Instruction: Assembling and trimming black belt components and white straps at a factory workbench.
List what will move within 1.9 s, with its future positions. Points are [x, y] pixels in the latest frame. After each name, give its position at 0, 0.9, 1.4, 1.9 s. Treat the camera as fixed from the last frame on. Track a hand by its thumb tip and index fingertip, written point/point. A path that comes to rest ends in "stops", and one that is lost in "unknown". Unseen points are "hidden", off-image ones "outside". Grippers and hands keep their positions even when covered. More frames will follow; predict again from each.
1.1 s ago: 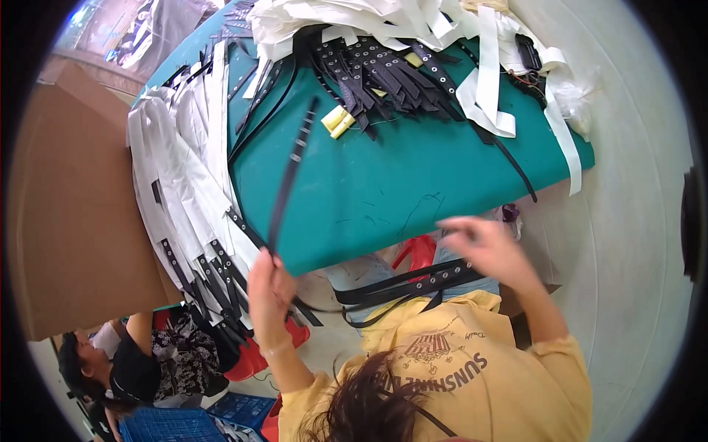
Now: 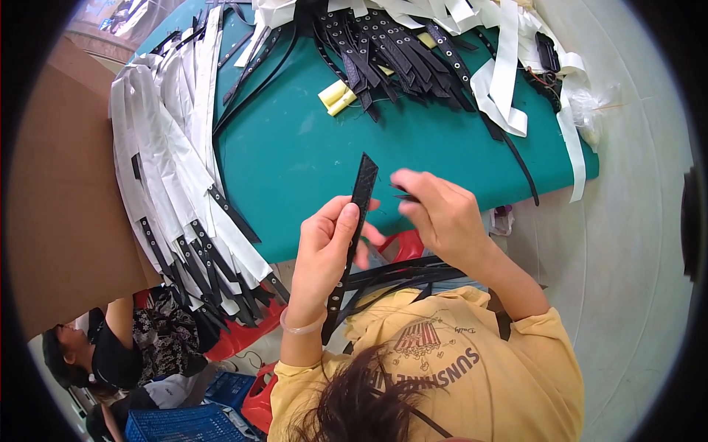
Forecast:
black belt strap with eyelets: [353, 238] [368, 239] [364, 221] [372, 227]
thread snips: [409, 197] [396, 209] [413, 193] [410, 202]
left hand: [354, 206]/[374, 204] [367, 221]/[385, 212] [358, 219]/[373, 207] [363, 227]/[378, 208]
right hand: [408, 200]/[405, 187] [391, 217]/[401, 204] [409, 205]/[419, 186] [405, 210]/[415, 194]

